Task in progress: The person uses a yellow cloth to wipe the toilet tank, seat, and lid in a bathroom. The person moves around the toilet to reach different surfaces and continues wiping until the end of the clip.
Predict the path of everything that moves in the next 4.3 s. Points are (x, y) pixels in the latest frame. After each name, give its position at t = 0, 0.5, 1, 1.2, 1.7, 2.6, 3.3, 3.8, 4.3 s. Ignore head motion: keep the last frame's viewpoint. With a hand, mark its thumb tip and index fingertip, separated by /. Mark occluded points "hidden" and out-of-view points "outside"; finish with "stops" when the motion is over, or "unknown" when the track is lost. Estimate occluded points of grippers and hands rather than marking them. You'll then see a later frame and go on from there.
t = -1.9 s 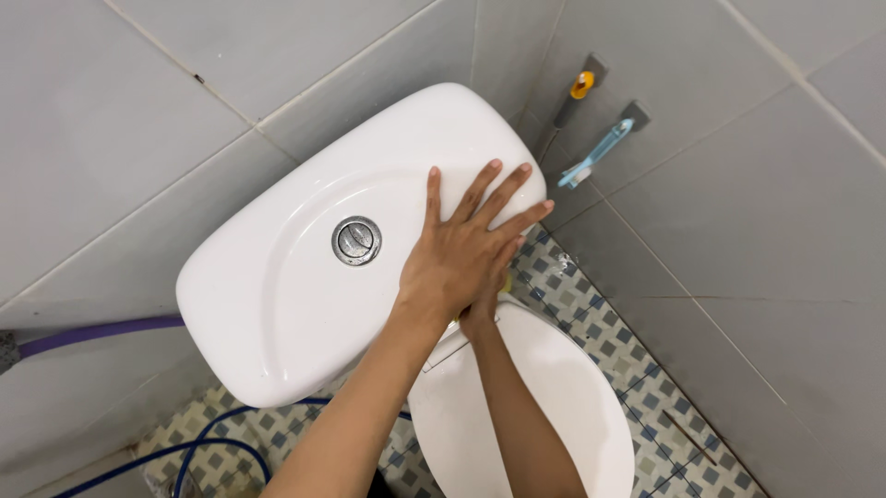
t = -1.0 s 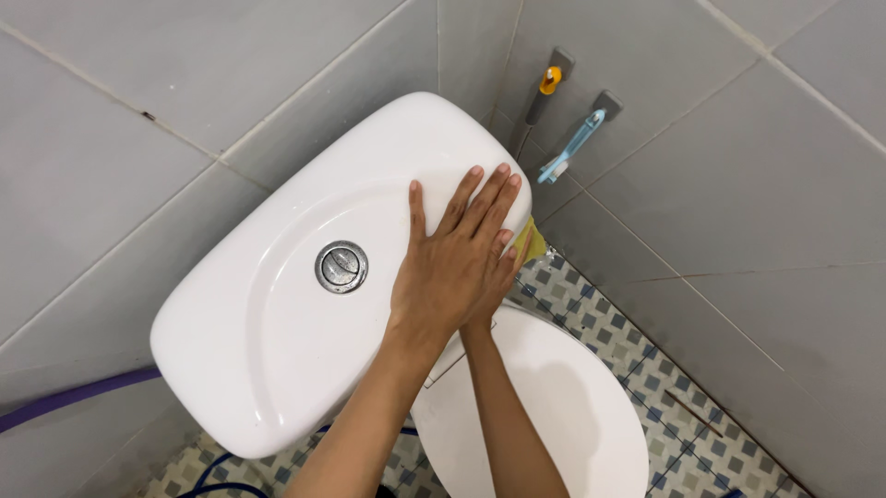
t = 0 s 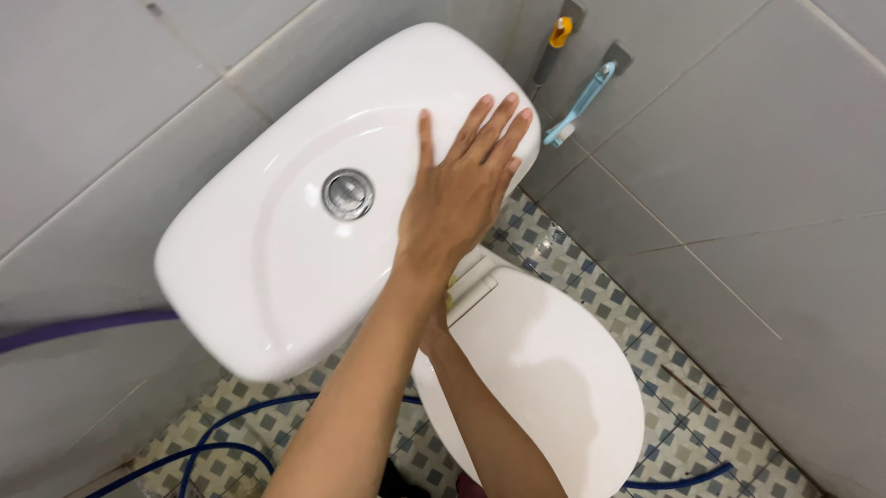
yellow cloth: (450, 297) (412, 367) (476, 339) (446, 391) (461, 387) (486, 376) (491, 316) (499, 228) (491, 250)
left hand: (516, 164)/(527, 113) (374, 306)/(383, 288) (391, 391)/(386, 364) (409, 388)/(415, 362) (419, 388)/(415, 367) (485, 437)/(471, 380) (409, 372)/(394, 342) (372, 322)/(362, 295) (380, 313)/(369, 291)
right hand: (400, 267)/(402, 254) (429, 328)/(403, 334) (513, 322)/(479, 303) (474, 371)/(470, 333) (487, 373)/(506, 345) (517, 370)/(510, 358) (502, 321)/(525, 285) (495, 230)/(521, 222) (495, 243)/(499, 248)

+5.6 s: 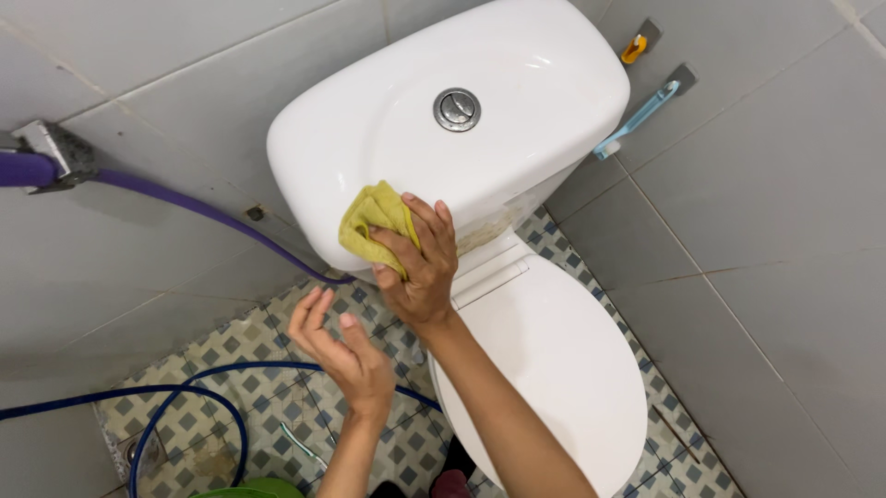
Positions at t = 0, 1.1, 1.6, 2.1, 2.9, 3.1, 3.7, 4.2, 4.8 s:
yellow cloth: (379, 228) (389, 256) (441, 288) (463, 283) (660, 151) (612, 203) (559, 201) (451, 281) (548, 242)
left hand: (346, 315)/(329, 294) (340, 376)/(359, 355) (388, 403)/(405, 387) (415, 395)/(427, 378) (444, 340)/(457, 330) (446, 319)/(458, 309) (430, 313)/(443, 303) (416, 323)/(429, 310) (429, 288)/(385, 278)
right hand: (381, 260)/(377, 232) (377, 270)/(365, 267) (442, 301)/(419, 300) (468, 304)/(436, 305) (644, 172)/(623, 160) (618, 206)/(612, 180) (568, 194)/(596, 180) (465, 258)/(471, 255) (566, 230)/(557, 222)

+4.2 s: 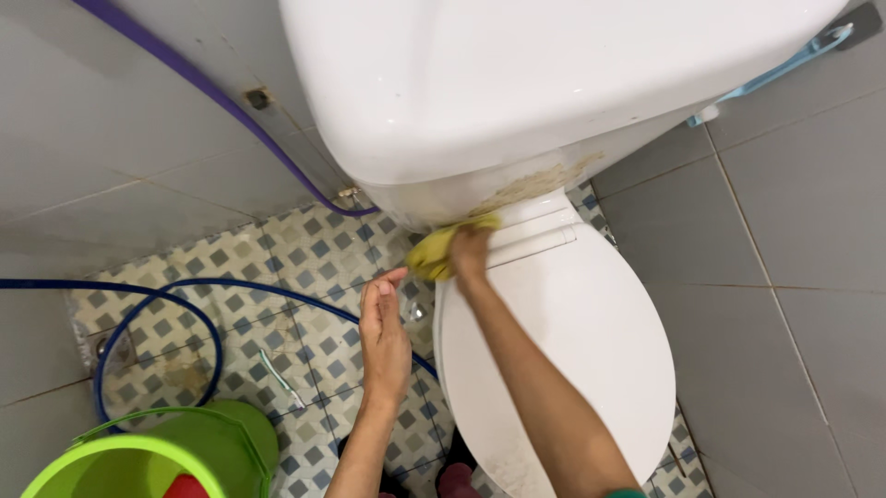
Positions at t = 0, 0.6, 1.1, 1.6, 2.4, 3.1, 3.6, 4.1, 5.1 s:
yellow cloth: (443, 248) (569, 225) (592, 180) (577, 170) (446, 193) (369, 247) (415, 121) (407, 197) (370, 84)
left hand: (381, 286)/(404, 274) (407, 244)/(354, 220) (413, 263)/(361, 221) (398, 261)/(375, 213) (305, 296)/(301, 256) (265, 315)/(267, 273) (248, 313)/(252, 270) (249, 302)/(253, 264) (242, 270)/(258, 237)
right hand: (466, 224)/(473, 222) (595, 214)/(585, 203) (617, 173)/(631, 170) (553, 171)/(605, 177) (433, 210)/(403, 189) (393, 260)/(369, 263) (373, 141)/(324, 87) (382, 205)/(356, 163) (326, 101)/(332, 42)

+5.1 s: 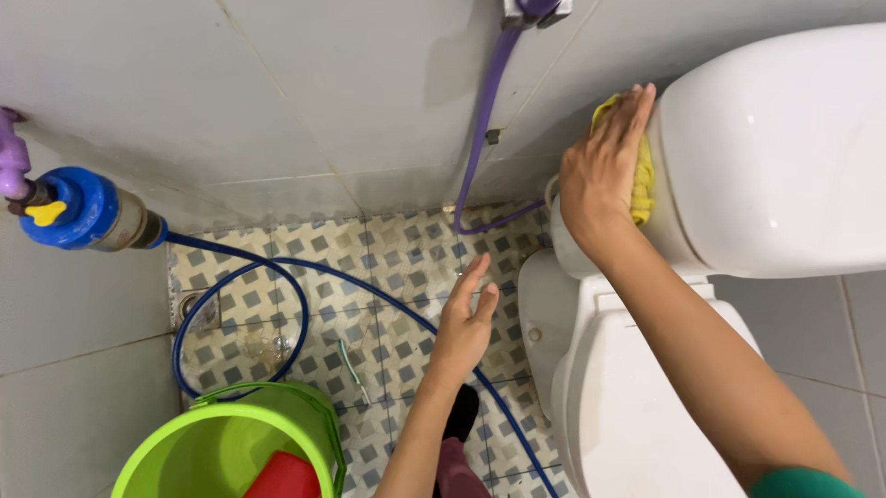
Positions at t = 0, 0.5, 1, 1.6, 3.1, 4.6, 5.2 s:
yellow cloth: (634, 166) (579, 214) (590, 297) (756, 310) (581, 306) (663, 323) (619, 307)
left hand: (498, 283)/(488, 256) (498, 283)/(491, 256) (509, 298)/(499, 273) (605, 302)/(584, 280) (582, 270)/(527, 263) (588, 332)/(573, 334) (547, 346)/(538, 350)
right hand: (588, 168)/(610, 128) (545, 221)/(557, 191) (546, 297)/(545, 276) (780, 288)/(773, 274) (643, 294)/(601, 302) (623, 302)/(633, 289) (590, 304)/(594, 294)

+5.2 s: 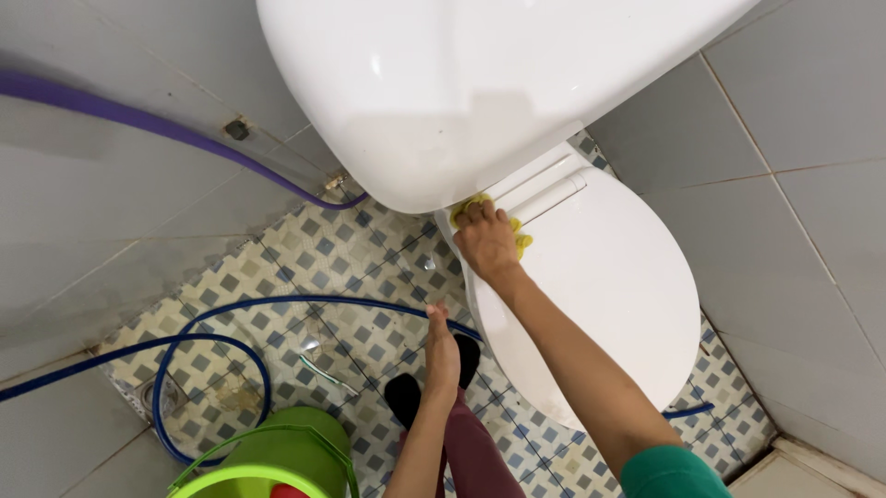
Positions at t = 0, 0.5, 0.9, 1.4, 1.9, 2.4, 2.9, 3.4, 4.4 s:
yellow cloth: (490, 223) (451, 298) (571, 254) (596, 169) (587, 186) (491, 234) (599, 166) (559, 205) (574, 180)
left hand: (427, 308)/(438, 302) (418, 309)/(412, 294) (560, 306)/(541, 273) (533, 313)/(498, 283) (536, 309)/(500, 277) (525, 316)/(492, 286) (523, 314)/(491, 282) (523, 314)/(485, 281) (550, 314)/(531, 264)
right hand: (461, 235)/(464, 222) (469, 281)/(453, 278) (580, 232)/(570, 223) (595, 163)/(601, 152) (542, 183)/(540, 170) (451, 246)/(439, 235) (565, 172)/(565, 154) (504, 217)/(510, 195) (548, 192)/(554, 172)

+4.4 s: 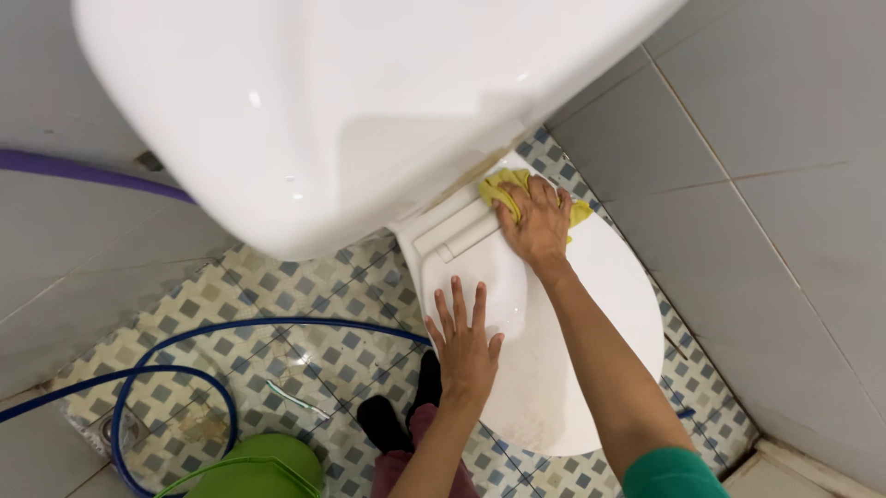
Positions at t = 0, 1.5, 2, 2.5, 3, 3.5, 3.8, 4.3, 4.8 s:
yellow cloth: (523, 195) (541, 359) (547, 369) (586, 425) (597, 373) (567, 338) (544, 325) (538, 317) (513, 297)
left hand: (499, 336)/(477, 285) (521, 366)/(495, 352) (528, 385)/(529, 369) (535, 391)/(526, 367) (507, 415)/(505, 395) (510, 324)/(520, 290) (516, 403)/(533, 365) (505, 402)/(515, 371) (484, 380)/(497, 344)
right hand: (496, 208)/(503, 186) (573, 364)/(573, 362) (542, 413)/(549, 405) (736, 420)/(727, 410) (695, 472)/(681, 462) (646, 355)/(657, 349) (583, 375)/(587, 388) (566, 347)/(578, 327) (532, 328)/(545, 327)

